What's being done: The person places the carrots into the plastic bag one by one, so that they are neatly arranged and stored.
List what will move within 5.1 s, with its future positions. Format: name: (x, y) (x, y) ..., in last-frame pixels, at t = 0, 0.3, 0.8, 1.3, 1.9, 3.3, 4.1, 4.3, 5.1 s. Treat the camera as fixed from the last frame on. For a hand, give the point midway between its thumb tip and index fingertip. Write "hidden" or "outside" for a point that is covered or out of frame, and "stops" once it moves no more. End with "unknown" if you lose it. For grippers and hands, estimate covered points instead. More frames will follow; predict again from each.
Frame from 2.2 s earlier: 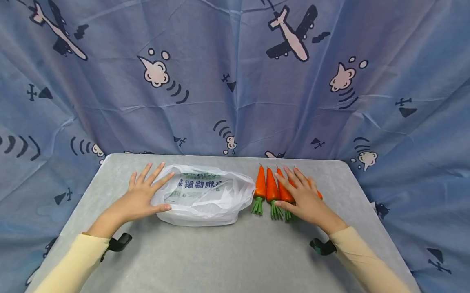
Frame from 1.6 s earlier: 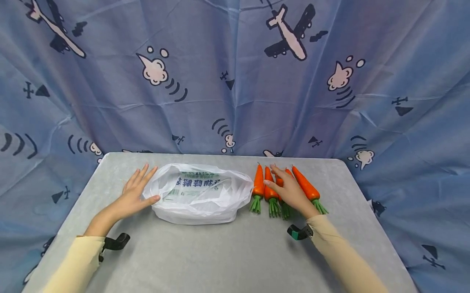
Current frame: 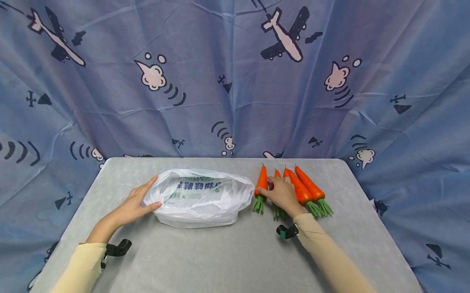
orange carrot with green top: (261, 185) (261, 185) (265, 184) (267, 182) (268, 180) (250, 170) (219, 180) (213, 184) (192, 192)
right hand: (270, 184) (268, 186) (272, 183) (273, 182) (275, 178) (256, 168) (225, 178) (219, 182) (198, 190)

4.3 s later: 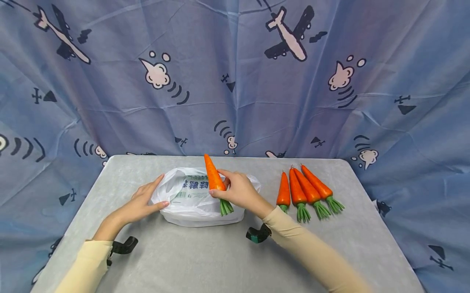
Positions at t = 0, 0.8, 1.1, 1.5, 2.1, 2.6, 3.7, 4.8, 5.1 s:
orange carrot with green top: (216, 182) (195, 191) (191, 196) (190, 197) (190, 194) (189, 193) (187, 195) (185, 199) (185, 200)
right hand: (222, 181) (201, 189) (196, 195) (195, 194) (195, 191) (194, 191) (194, 190) (196, 197) (195, 199)

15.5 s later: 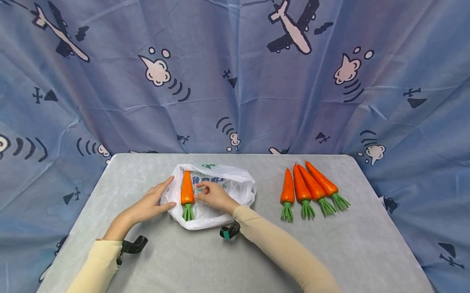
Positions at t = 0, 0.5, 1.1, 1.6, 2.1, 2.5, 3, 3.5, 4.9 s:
orange carrot with green top: (288, 194) (288, 194) (288, 194) (288, 194) (288, 194) (288, 194) (288, 194) (286, 193) (278, 191)
right hand: (204, 192) (202, 188) (218, 175) (251, 162) (283, 169) (293, 174) (297, 182) (299, 185) (286, 184)

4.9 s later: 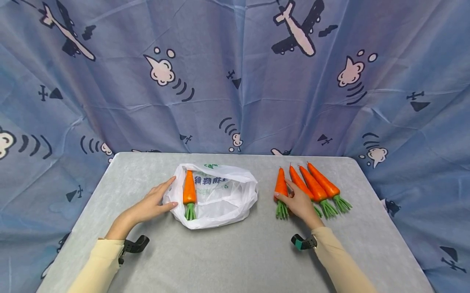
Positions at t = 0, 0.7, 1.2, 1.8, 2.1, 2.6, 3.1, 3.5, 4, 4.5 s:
orange carrot with green top: (281, 191) (279, 191) (279, 189) (274, 181) (273, 178) (267, 174) (255, 170) (240, 171) (226, 177) (216, 183)
right hand: (288, 186) (285, 185) (284, 183) (279, 175) (276, 172) (271, 168) (258, 164) (244, 164) (229, 171) (219, 177)

